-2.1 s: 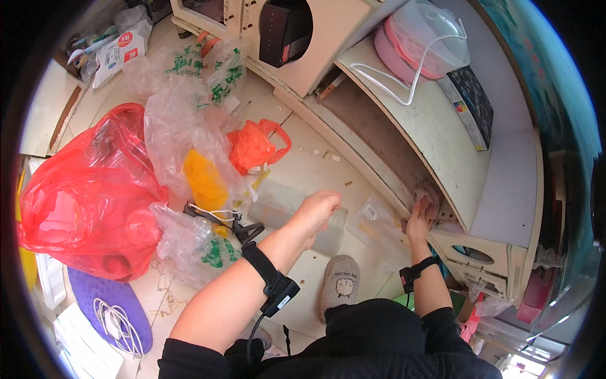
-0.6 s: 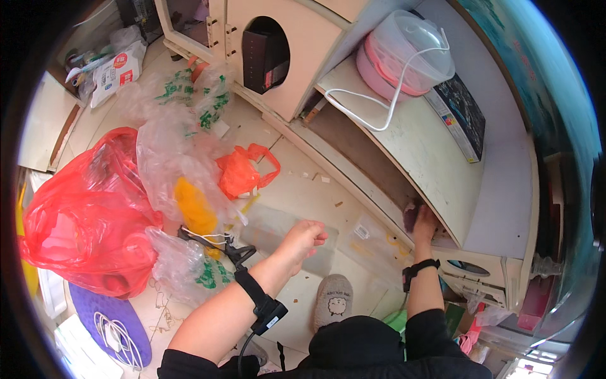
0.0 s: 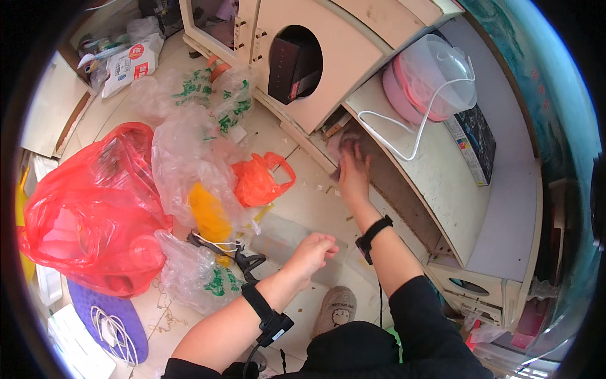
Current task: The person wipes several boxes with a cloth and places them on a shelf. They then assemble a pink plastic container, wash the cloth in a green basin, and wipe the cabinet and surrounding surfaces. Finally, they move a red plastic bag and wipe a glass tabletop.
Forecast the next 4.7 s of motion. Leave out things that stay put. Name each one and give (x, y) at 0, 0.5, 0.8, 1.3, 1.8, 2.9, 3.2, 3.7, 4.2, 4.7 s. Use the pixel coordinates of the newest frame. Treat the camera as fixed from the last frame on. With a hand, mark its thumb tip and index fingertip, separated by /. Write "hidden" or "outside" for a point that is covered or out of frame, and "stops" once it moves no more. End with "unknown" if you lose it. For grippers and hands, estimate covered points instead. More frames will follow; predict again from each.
pinkish-gray cloth: (345, 150) (432, 220) hidden hidden hidden (380, 163) (414, 180) (399, 157) (382, 132) (363, 145)
tan cardboard strip: hidden hidden hidden hidden hidden (331, 159) (322, 189) (304, 233) (317, 226) (307, 220)
small blue plastic piece: hidden hidden hidden hidden hidden hidden hidden hidden (368, 140) (302, 187)
left hand: (334, 242)/(334, 239) (331, 246)/(333, 243) (329, 266)/(331, 262) (311, 252)/(314, 248) (318, 250)/(321, 247) (327, 188)/(319, 173) (320, 229)/(315, 209) (299, 264)/(295, 247) (306, 260)/(304, 241) (304, 248)/(300, 233)
right hand: (343, 159)/(345, 141) (439, 207)/(441, 200) (442, 191)/(442, 183) (422, 143)/(418, 130) (409, 141)/(409, 124) (383, 165)/(384, 154) (417, 181)/(417, 172) (426, 165)/(427, 155) (381, 132)/(378, 117) (367, 154)/(366, 131)

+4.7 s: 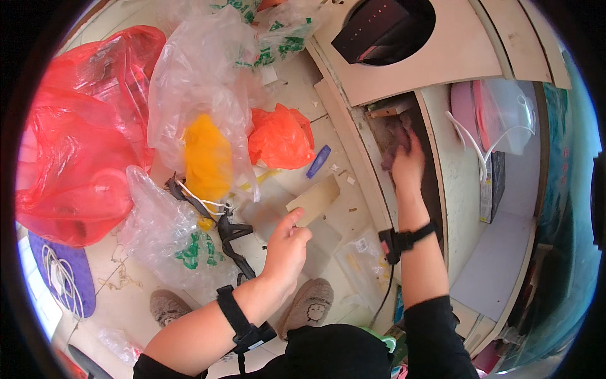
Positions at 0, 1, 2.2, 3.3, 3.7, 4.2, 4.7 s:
pinkish-gray cloth: (395, 140) (385, 166) (390, 213) (368, 255) (413, 260) (394, 225) (399, 244)
tan cardboard strip: (314, 200) (303, 215) (311, 217) (304, 217) stops
left hand: (308, 233)/(303, 212) (308, 245)/(293, 224) (326, 222)/(318, 203) (344, 279)/(361, 261) (339, 276)/(343, 261) (334, 277)/(335, 266) (329, 269)/(327, 259)
right hand: (396, 150)/(402, 128) (379, 193)/(388, 170) (376, 240)/(382, 219) (372, 262)/(367, 245) (406, 268)/(415, 261) (384, 230)/(390, 220) (394, 249)/(398, 240)

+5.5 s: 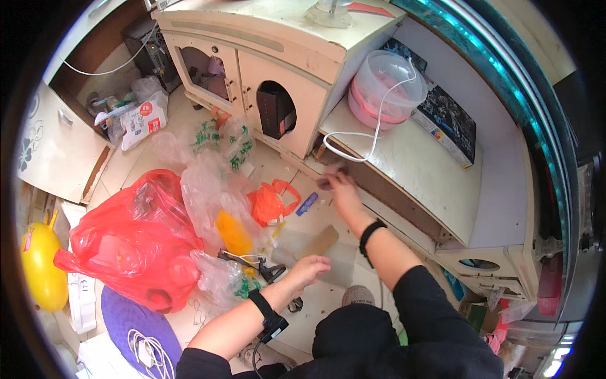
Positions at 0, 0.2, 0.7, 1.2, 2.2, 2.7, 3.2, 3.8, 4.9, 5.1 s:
pinkish-gray cloth: (330, 176) (397, 220) (416, 285) (403, 306) (438, 311) (419, 260) (419, 249) (371, 273) (390, 255) (370, 254)
tan cardboard strip: (317, 244) (317, 244) (323, 240) (326, 244) (346, 229) (99, 223) hidden hidden hidden hidden
black strap: (262, 269) (262, 269) (262, 269) (262, 269) (262, 269) (262, 269) (262, 269) (271, 283) (97, 230) (138, 249)
yellow mesh bag with white drawstring: (234, 233) (234, 233) (234, 233) (234, 233) (234, 233) (234, 233) (234, 233) (234, 233) (225, 245) (226, 241)
left hand: (328, 265)/(330, 261) (332, 264)/(334, 260) (320, 254)/(313, 241) (314, 251)/(311, 248) (329, 235)/(329, 231) (115, 238)/(99, 215) (115, 264)/(108, 254) (267, 275)/(268, 272) (39, 203)/(56, 228) (97, 214)/(122, 257)
right hand: (340, 192)/(328, 177) (397, 228)/(391, 218) (421, 284)/(418, 284) (413, 304)/(410, 302) (446, 306)/(441, 300) (429, 256)/(421, 250) (429, 242)/(422, 238) (376, 271)/(375, 268) (398, 251)/(394, 250) (381, 250)/(375, 244)

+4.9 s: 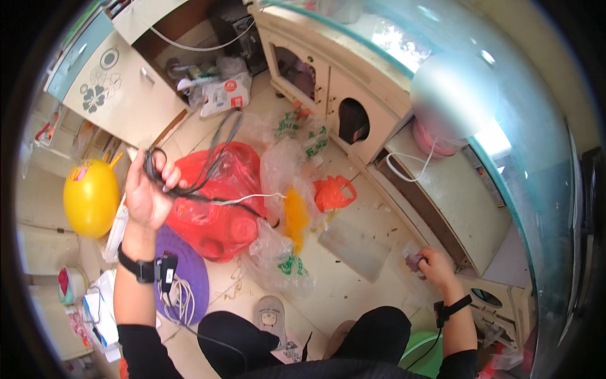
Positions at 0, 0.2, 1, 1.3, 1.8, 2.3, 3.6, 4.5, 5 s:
pinkish-gray cloth: (415, 262) (400, 255) (524, 288) (352, 108) outside outside outside outside outside
black strap: (187, 180) (218, 203) (277, 220) stops
large red plastic bag: (218, 201) (218, 201) (218, 201) (218, 201) (218, 201) (218, 201) (218, 201) (196, 189) (172, 152)
left hand: (138, 148)/(154, 171) (199, 169)/(214, 205) (274, 353)/(273, 324) outside/(213, 373) outside/(125, 357) outside (202, 341)/(199, 308) (135, 199)/(136, 195) (89, 159)/(95, 155)
right hand: (422, 261)/(420, 259) (409, 255)/(405, 249) (535, 280)/(535, 268) (378, 127)/(361, 109) outside/(116, 348) unknown

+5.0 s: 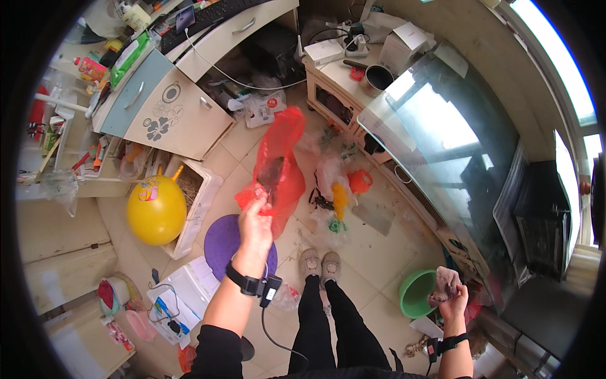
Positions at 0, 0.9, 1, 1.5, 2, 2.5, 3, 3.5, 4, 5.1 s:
pinkish-gray cloth: (444, 284) (442, 297) (442, 299) (432, 287) (395, 247) (395, 233) (358, 209) (415, 251) (410, 149) (328, 162)
large red plastic bag: (277, 175) (367, 226) (368, 236) stops
dark metal cup: (377, 80) (377, 80) (377, 80) (377, 80) (377, 80) (375, 79) (430, 66) (456, 50) stops
white box with red lettering: (403, 46) (403, 46) (403, 46) (403, 46) (403, 46) (403, 46) (403, 46) (403, 46) (403, 46) (347, 44)
left hand: (261, 197)/(262, 194) (414, 268)/(412, 267) (417, 269)/(416, 270) (394, 253)/(389, 262) (351, 110)/(363, 81) (372, 96)/(375, 61) (422, 83)/(434, 48) (458, 67)/(456, 40) (408, 67)/(384, 40) (327, 68)/(317, 29)
right hand: (459, 284)/(451, 273) (455, 296)/(448, 286) (455, 300)/(449, 290) (448, 291)/(442, 277) (414, 253)/(409, 239) (414, 241)/(409, 230) (379, 224)/(378, 213) (428, 245)/(419, 235) (434, 158)/(427, 152) (342, 171)/(344, 169)

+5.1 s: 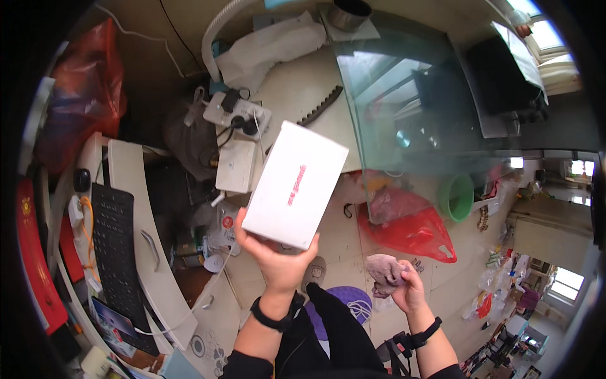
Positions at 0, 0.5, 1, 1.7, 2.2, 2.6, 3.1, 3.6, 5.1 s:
pinkish-gray cloth: (384, 274) (386, 260) (376, 223) (337, 224) (336, 229) (350, 227) (369, 220) (364, 218) (337, 221)
white box with red lettering: (295, 186) (332, 246) (343, 225) stops
left hand: (315, 236)/(242, 209) (317, 266)/(315, 232) (330, 234)/(337, 212) (334, 238)/(329, 213) (333, 238)/(329, 213) (333, 236)/(330, 212) (336, 238)/(333, 218) (338, 240)/(329, 213) (338, 239)/(327, 211)
right hand: (404, 273)/(397, 263) (391, 264)/(393, 249) (377, 231)/(381, 217) (334, 232)/(329, 221) (332, 241)/(327, 232) (346, 236)/(344, 228) (366, 222)/(368, 216) (360, 218)/(360, 212) (339, 232)/(336, 223)

